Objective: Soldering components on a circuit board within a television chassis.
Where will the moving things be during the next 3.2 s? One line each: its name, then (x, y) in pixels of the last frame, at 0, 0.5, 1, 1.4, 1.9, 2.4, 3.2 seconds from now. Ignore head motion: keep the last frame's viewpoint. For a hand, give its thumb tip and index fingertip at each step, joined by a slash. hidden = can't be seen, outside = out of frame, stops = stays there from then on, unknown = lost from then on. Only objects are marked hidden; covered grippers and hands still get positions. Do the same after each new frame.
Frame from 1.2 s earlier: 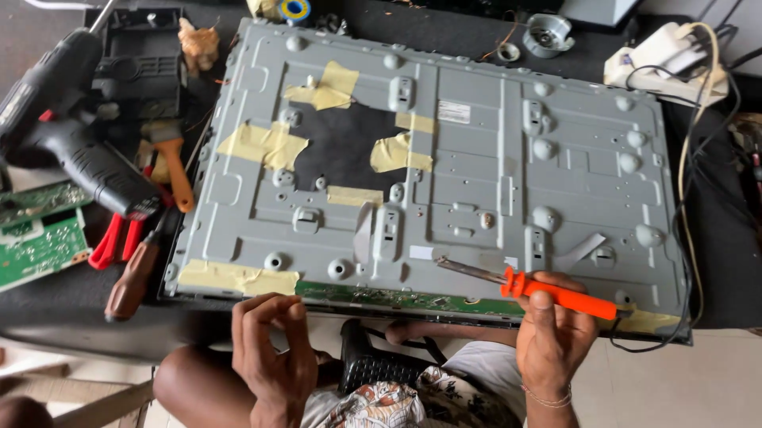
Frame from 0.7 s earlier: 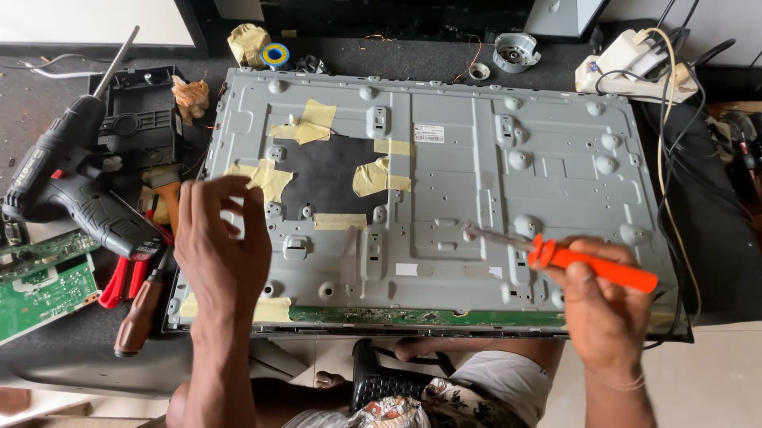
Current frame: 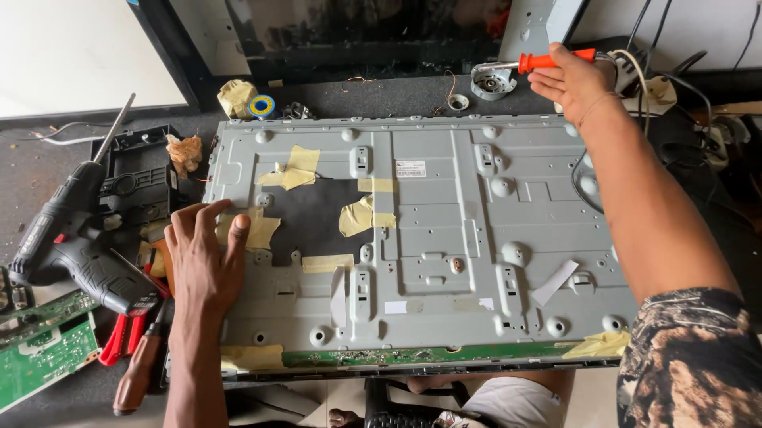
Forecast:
orange-handled soldering iron: (536, 62) (534, 76) (527, 75) (524, 76) (519, 74) (519, 78) (529, 76)
right hand: (552, 43)/(548, 60) (560, 67)/(546, 74) (556, 69)/(540, 80) (555, 59)/(552, 72) (543, 66)/(539, 72) (547, 70)/(539, 69) (702, 261)/(687, 244)

